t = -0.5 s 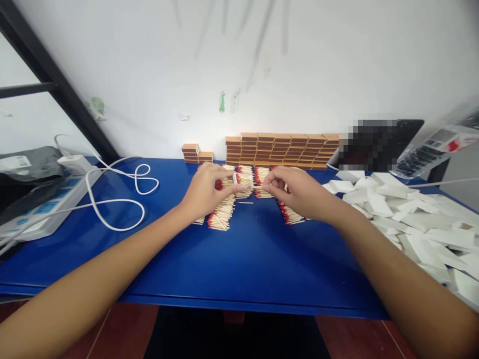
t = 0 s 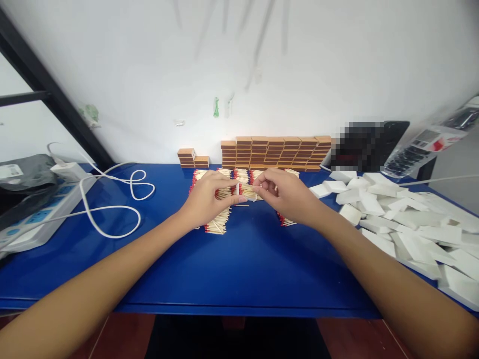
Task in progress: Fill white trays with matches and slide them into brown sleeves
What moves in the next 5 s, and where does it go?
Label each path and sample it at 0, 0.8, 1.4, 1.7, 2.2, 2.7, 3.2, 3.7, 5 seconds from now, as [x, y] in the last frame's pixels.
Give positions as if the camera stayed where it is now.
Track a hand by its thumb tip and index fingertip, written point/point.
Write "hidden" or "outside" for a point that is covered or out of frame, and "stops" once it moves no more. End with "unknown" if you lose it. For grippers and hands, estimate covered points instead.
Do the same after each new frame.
right hand: [256, 188]/[258, 193] [248, 180]/[252, 181] [250, 180]/[255, 185] [251, 181]/[256, 180] [251, 181]/[254, 181] [251, 188]/[257, 190] [251, 188]/[259, 193] stops

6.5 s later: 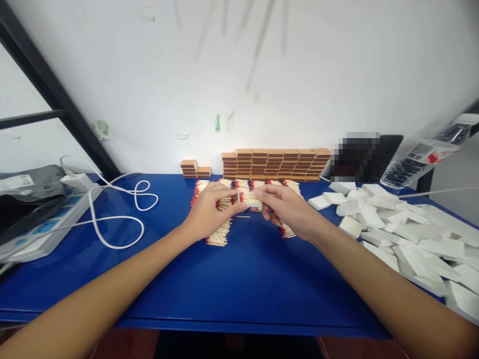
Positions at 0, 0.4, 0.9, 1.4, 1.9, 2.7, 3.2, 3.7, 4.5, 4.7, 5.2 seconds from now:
white matchbox tray: [250, 199] [248, 196] [257, 188] [263, 183] [258, 182] [255, 185] [254, 189] [254, 192] [260, 195] hidden hidden
brown matchbox sleeve: [230, 155] [230, 155] [230, 155] [226, 149] [233, 180] [235, 183] [234, 184] [236, 186] [246, 194] [248, 196] [239, 187]
left hand: [248, 205]/[242, 197] [245, 201]/[240, 187] [219, 152]/[214, 162] [224, 148]/[214, 154] [234, 181]/[226, 192] [233, 183]/[226, 196] [231, 182]/[225, 194] [231, 182]/[223, 193] [247, 197]/[237, 188] [248, 198]/[237, 190] [241, 190]/[227, 187]
right hand: [252, 190]/[257, 203] [251, 189]/[252, 198] [261, 179]/[263, 187] [266, 173]/[268, 184] [265, 173]/[265, 183] [260, 177]/[263, 185] [260, 178]/[260, 188] [258, 178]/[259, 190] [261, 177]/[263, 189] [261, 178]/[262, 193] [256, 184]/[249, 193]

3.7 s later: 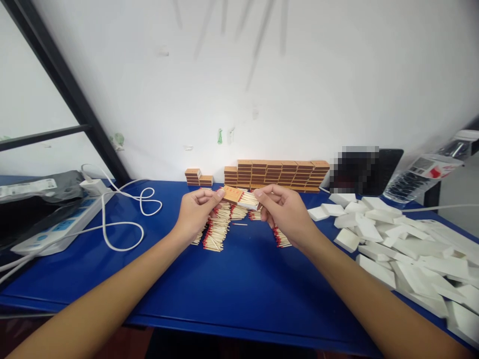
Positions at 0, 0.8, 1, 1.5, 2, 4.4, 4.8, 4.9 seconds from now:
brown matchbox sleeve: [233, 194] [242, 203] [244, 204] [235, 196] [235, 192] [317, 164] stops
white matchbox tray: [319, 212] [319, 212] [319, 212] [319, 212] [319, 212] [319, 212] [316, 210] [315, 203]
left hand: [228, 190]/[221, 201] [242, 205]/[235, 197] [242, 206]/[235, 198] [236, 199]/[225, 195] [211, 181]/[209, 180] [185, 179]/[182, 172] [206, 188]/[209, 182] [208, 188]/[210, 183]
right hand: [252, 188]/[255, 199] [254, 187]/[259, 198] [254, 188]/[257, 202] [250, 193]/[245, 201] [237, 190]/[246, 192] [309, 187]/[304, 186] [320, 215]/[308, 206] [315, 207]/[310, 200]

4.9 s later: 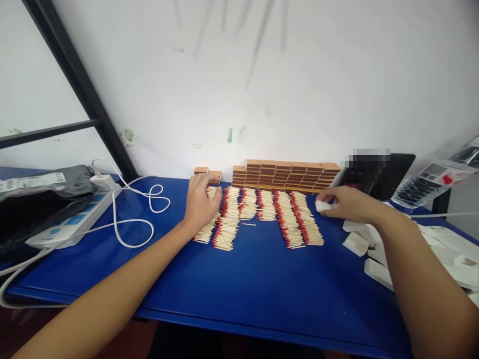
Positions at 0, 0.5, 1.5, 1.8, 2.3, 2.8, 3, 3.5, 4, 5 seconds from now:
white matchbox tray: [323, 205] [266, 200] [247, 200] [245, 198] [245, 198] [245, 204] [253, 212] stops
single match: [249, 224] [249, 224] [248, 225] [244, 221] [244, 220] [265, 205] [255, 211] hidden hidden hidden
left hand: [217, 188]/[220, 183] [250, 215]/[247, 195] [240, 207]/[240, 197] [239, 204]/[240, 194] [238, 204]/[239, 195] [240, 210]/[240, 200] [247, 217]/[248, 208] stops
right hand: [323, 209]/[319, 202] [270, 211]/[272, 194] [253, 225]/[255, 228] [250, 220]/[249, 224] [251, 220]/[251, 225] [271, 205]/[274, 210] [263, 209]/[265, 214] [270, 209]/[272, 213] [275, 218]/[275, 223] [272, 221]/[273, 225]

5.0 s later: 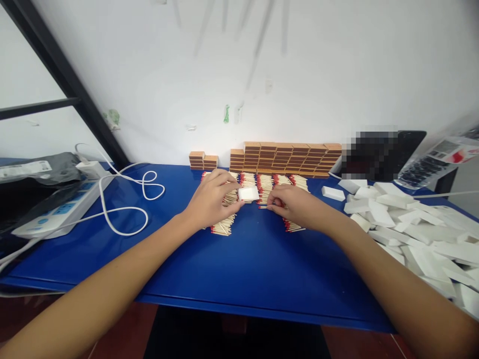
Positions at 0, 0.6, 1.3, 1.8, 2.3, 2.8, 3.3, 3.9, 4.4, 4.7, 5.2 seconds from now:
small bunch of matches: [263, 206] [263, 196] hidden hidden hidden hidden hidden hidden hidden hidden hidden
small bunch of matches: hidden hidden hidden [263, 206] [262, 205] [263, 205] [268, 196] [254, 201] hidden hidden hidden
left hand: [243, 201]/[244, 191] [245, 204]/[246, 194] [249, 207]/[250, 197] [245, 200]/[243, 189] [244, 201]/[244, 190] [245, 202]/[245, 191] [245, 203]/[245, 193] [251, 208]/[252, 197] [244, 199]/[242, 188] stops
right hand: [270, 205]/[271, 209] [269, 196]/[272, 202] [270, 195]/[270, 200] [270, 203]/[272, 207] [271, 204]/[271, 207] [272, 204]/[271, 208] [274, 195]/[278, 200] [263, 198]/[262, 203] [274, 201]/[275, 206] [274, 202]/[276, 207] [274, 205]/[277, 208]

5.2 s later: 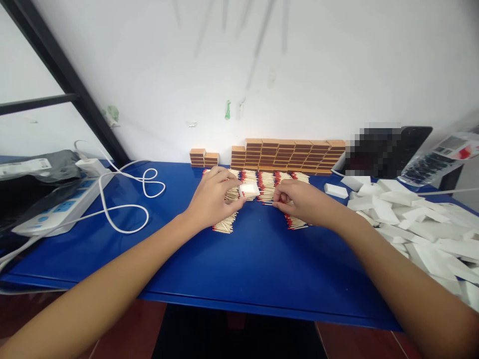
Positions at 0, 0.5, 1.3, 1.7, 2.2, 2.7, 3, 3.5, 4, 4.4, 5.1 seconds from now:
small bunch of matches: [267, 203] [268, 199] [260, 194] hidden hidden hidden hidden hidden hidden hidden hidden
right hand: [276, 203]/[279, 206] [275, 199]/[278, 204] [270, 194]/[271, 198] [270, 199]/[270, 204] [269, 204]/[266, 208] [269, 199]/[273, 205] [266, 195]/[269, 199] [271, 193]/[273, 197] [273, 201]/[277, 206] [273, 202]/[273, 205] [271, 198]/[272, 203]

